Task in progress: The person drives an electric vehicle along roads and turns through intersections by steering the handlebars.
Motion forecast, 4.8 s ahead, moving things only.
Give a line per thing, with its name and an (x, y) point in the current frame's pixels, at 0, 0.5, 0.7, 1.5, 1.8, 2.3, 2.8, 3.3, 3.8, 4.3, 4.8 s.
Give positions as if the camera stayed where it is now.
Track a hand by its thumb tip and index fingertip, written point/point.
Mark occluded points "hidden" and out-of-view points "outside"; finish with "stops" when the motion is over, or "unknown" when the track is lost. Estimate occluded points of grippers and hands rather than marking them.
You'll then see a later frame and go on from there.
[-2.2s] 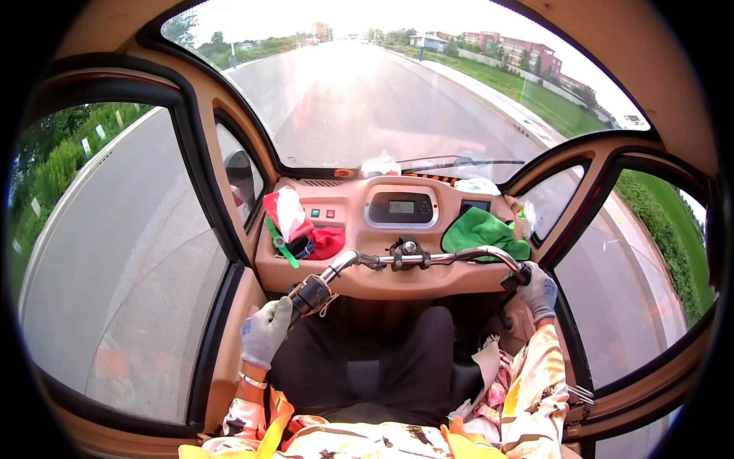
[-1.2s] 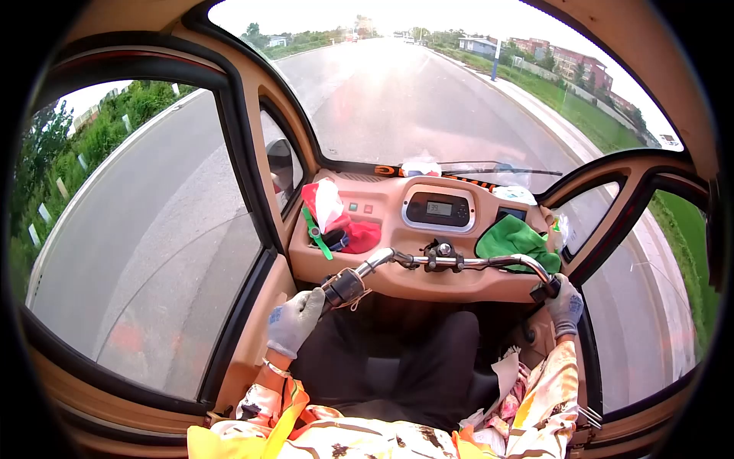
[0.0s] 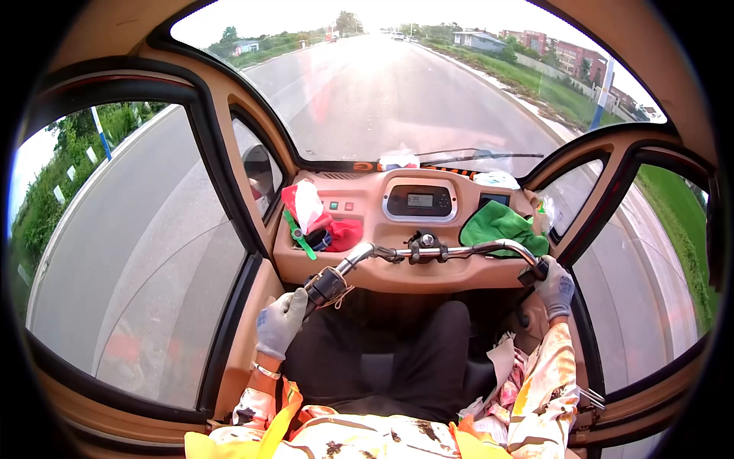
chrome handlebar with black grips: (425, 252) (426, 253) (428, 253) (430, 254) (432, 256) (433, 253) (434, 253) (435, 254) (438, 256) (443, 256) (426, 252)

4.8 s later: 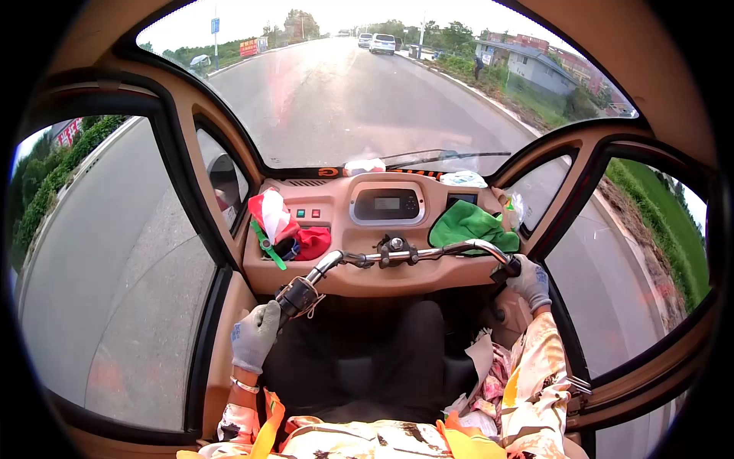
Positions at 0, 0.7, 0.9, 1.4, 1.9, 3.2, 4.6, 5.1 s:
left hand: (274, 303)/(276, 315) (273, 302)/(277, 320) (273, 301)/(278, 318) (275, 303)/(277, 316) (274, 304)/(276, 316) (274, 300)/(278, 316) (288, 310)/(280, 320) (288, 309)/(279, 318)

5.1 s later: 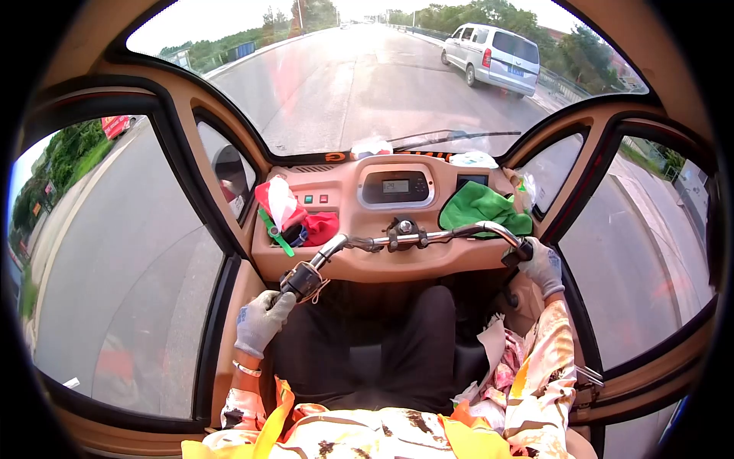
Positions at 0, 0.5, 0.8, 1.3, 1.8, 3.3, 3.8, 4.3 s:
left hand: (292, 294)/(285, 304) (280, 287)/(284, 305) (282, 288)/(284, 305) (280, 286)/(284, 302) (278, 281)/(283, 300) (275, 271)/(278, 294) (280, 275)/(282, 294) (276, 284)/(282, 305)

